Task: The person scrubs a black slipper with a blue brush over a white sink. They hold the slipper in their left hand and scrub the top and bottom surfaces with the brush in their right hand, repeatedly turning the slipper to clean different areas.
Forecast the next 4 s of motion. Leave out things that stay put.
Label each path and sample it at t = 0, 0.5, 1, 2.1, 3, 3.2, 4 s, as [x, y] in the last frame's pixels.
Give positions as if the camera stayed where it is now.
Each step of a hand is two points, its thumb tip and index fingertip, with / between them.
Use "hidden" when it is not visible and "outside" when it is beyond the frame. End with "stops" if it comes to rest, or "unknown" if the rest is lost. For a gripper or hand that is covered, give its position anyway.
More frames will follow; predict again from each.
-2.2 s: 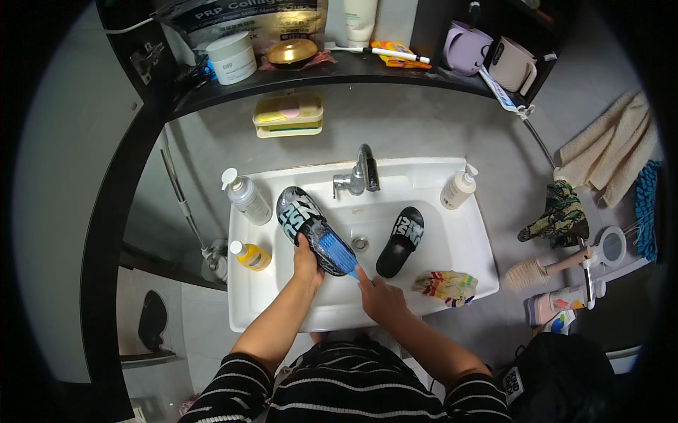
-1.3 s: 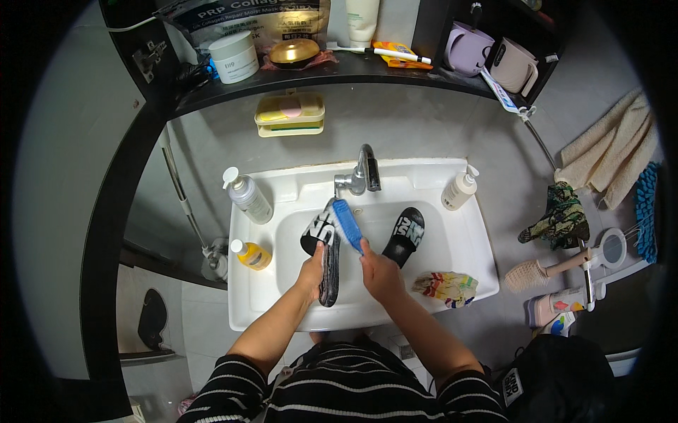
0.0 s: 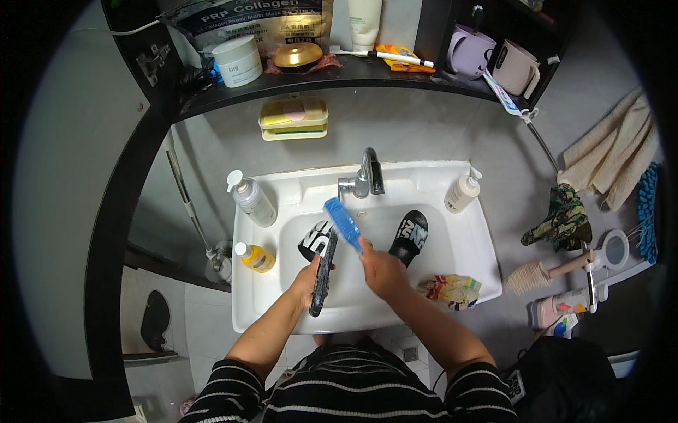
black slipper with white lettering: [323, 264] [325, 265] [332, 267] [333, 255] [330, 243] [341, 251] [324, 238]
blue scrub brush: [344, 223] [345, 257] [341, 254] [375, 234] [338, 261] [332, 217] [334, 258]
left hand: [316, 253]/[333, 269] [319, 253]/[312, 258] [325, 260]/[312, 260] [314, 270]/[309, 263] [336, 262]/[325, 245] [344, 270]/[333, 251] [331, 259]/[319, 242]
right hand: [361, 260]/[360, 238] [368, 289]/[364, 269] [366, 284]/[362, 266] [383, 255]/[378, 248] [343, 281]/[345, 263] [347, 267]/[349, 249] [343, 281]/[344, 264]

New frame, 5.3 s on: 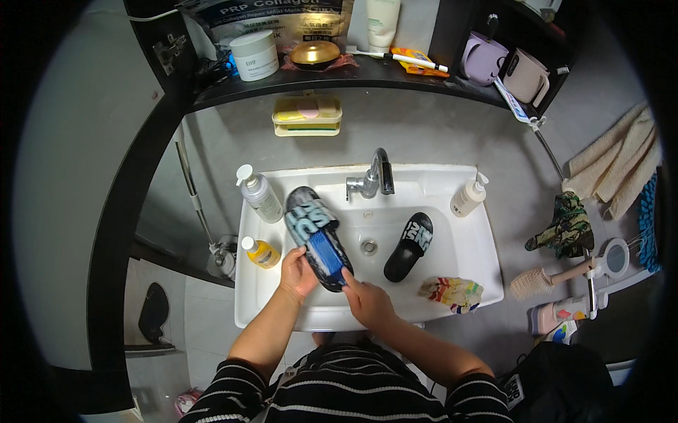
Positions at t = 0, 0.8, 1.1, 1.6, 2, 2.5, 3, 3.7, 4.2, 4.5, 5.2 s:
black slipper with white lettering: [316, 235] [322, 236] [313, 236] [332, 246] [321, 240] [328, 244] [340, 261] [344, 265] [338, 256] [332, 253] [327, 243]
blue scrub brush: [327, 256] [339, 249] [339, 259] [351, 246] [339, 259] [348, 251] [356, 244] [365, 224] [343, 254] [342, 250] [363, 265]
left hand: [305, 246]/[319, 235] [296, 231]/[334, 231] [296, 229]/[328, 228] [315, 238]/[342, 243] [301, 231]/[335, 235] [315, 228]/[329, 230] [330, 240]/[342, 242] [336, 247]/[346, 250] [325, 236]/[344, 248] [328, 236]/[327, 236] [309, 232]/[332, 229]
right hand: [347, 290]/[345, 271] [356, 284]/[356, 263] [354, 290]/[353, 274] [359, 271]/[362, 254] [354, 289]/[354, 272] [363, 287]/[363, 269] [368, 280]/[369, 263] [373, 260]/[375, 243] [362, 285]/[362, 269] [361, 287]/[361, 267] [377, 300]/[377, 278]

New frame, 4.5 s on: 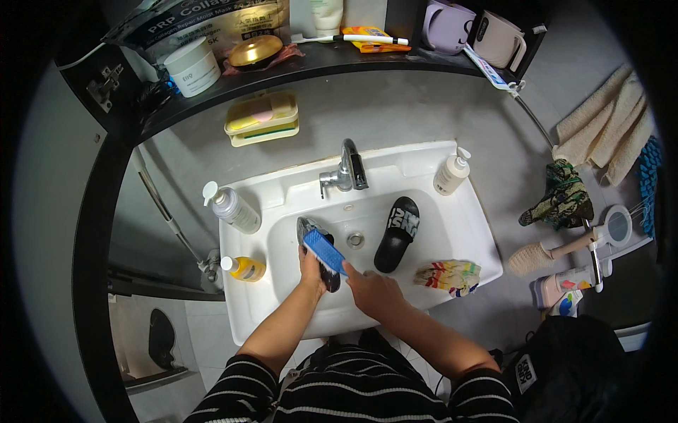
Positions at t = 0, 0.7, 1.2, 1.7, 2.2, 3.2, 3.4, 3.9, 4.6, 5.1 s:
black slipper with white lettering: [318, 254] [310, 246] [305, 246] [306, 241] [316, 248] [319, 234] [327, 243] [327, 263] stops
blue scrub brush: [325, 253] [350, 265] [354, 267] [342, 271] [331, 286] [331, 265] [339, 248] [360, 230] [363, 224] [362, 234]
left hand: [310, 238]/[310, 237] [290, 238]/[313, 231] [283, 241]/[310, 238] [292, 240]/[319, 233] [314, 247]/[322, 246] [315, 249]/[325, 256] [317, 252]/[326, 263] [313, 267]/[322, 277] [314, 271]/[325, 276] [317, 268]/[318, 258]
right hand: [351, 289]/[348, 268] [370, 299]/[366, 277] [375, 299]/[371, 279] [371, 299]/[364, 279] [365, 307]/[356, 288] [359, 299]/[354, 279] [366, 283]/[363, 263] [372, 268]/[370, 249] [381, 259]/[379, 241] [375, 272]/[374, 251]

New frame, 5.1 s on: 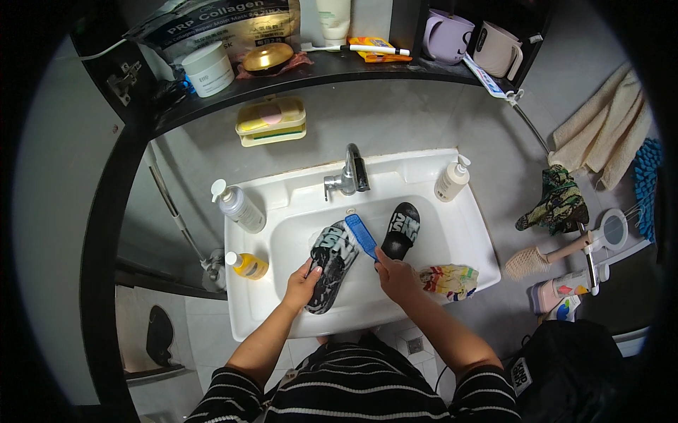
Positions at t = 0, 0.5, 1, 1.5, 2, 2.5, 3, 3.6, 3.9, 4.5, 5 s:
black slipper with white lettering: [331, 264] [331, 263] [339, 253] [331, 256] [325, 259] [317, 264] [320, 257] [306, 253] [304, 259] [313, 260] [319, 254]
blue scrub brush: [362, 236] [343, 252] [331, 269] [364, 229] [327, 260] [341, 244] [360, 241] [327, 255] [327, 241] [335, 219] [334, 229]
left hand: [318, 268]/[319, 259] [321, 270]/[311, 267] [322, 274]/[311, 268] [317, 275]/[307, 269] [296, 277]/[293, 268] [292, 278]/[290, 267] [313, 273]/[309, 260] [298, 258]/[309, 268] [295, 263]/[306, 268] [301, 255]/[314, 268] [315, 261]/[324, 258]
right hand: [374, 273]/[374, 253] [368, 283]/[365, 262] [362, 291]/[356, 271] [377, 264]/[375, 247] [367, 283]/[360, 263] [374, 281]/[367, 259] [372, 272]/[364, 257] [357, 282]/[353, 263] [354, 274]/[351, 255] [355, 258]/[352, 237] [357, 268]/[354, 248]

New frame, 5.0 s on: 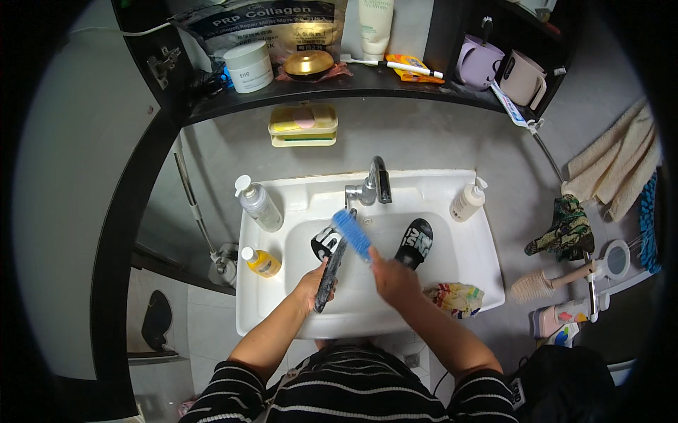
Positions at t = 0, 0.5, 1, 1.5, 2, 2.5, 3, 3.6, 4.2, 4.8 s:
black slipper with white lettering: [334, 259] [329, 252] [319, 247] [331, 243] [327, 236] [331, 230] [345, 248] [342, 248] [355, 261] [351, 269]
blue scrub brush: [353, 236] [329, 273] [346, 267] [376, 255] [370, 275] [357, 257] [362, 251] [352, 260] [348, 226] [359, 235]
left hand: [329, 266]/[338, 264] [321, 256]/[331, 268] [317, 246]/[330, 259] [336, 246]/[340, 245] [338, 248]/[328, 243] [338, 246]/[332, 239] [345, 261]/[338, 256] [347, 268]/[339, 262] [354, 282]/[348, 265] [347, 284]/[340, 274]
right hand: [370, 276]/[369, 257] [361, 299]/[356, 277] [371, 301]/[369, 279] [388, 296]/[389, 273] [391, 305]/[391, 284] [374, 292]/[374, 271] [368, 277]/[371, 256] [363, 277]/[366, 261] [362, 277]/[362, 262] [367, 277]/[370, 266]

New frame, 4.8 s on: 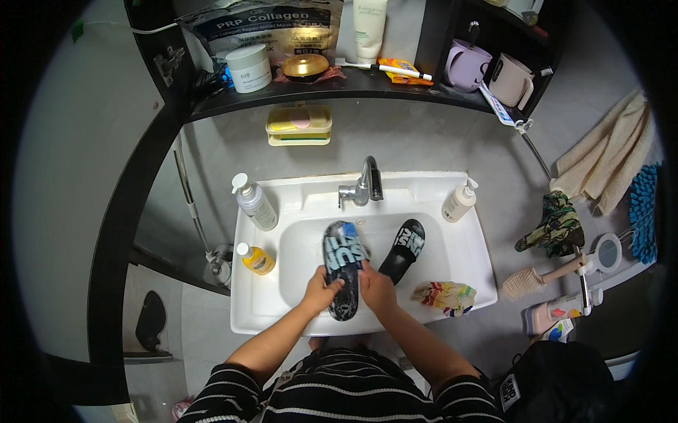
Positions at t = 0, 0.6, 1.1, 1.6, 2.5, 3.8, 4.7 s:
black slipper with white lettering: [344, 268] [320, 252] [325, 253] [338, 257] [314, 251] [329, 257] [324, 256]
blue scrub brush: [352, 234] [331, 275] [344, 263] [352, 255] [357, 267] [342, 245] [344, 259]
left hand: [340, 281]/[334, 272] [318, 262]/[331, 259] [332, 276]/[329, 253] [342, 274]/[334, 250] [321, 274]/[312, 251] [336, 289]/[325, 251] [334, 287]/[319, 251]
right hand: [360, 275]/[363, 264] [345, 299]/[344, 287] [354, 287]/[356, 274] [355, 275]/[357, 263] [373, 290]/[375, 276] [357, 275]/[364, 257] [359, 286]/[367, 268]

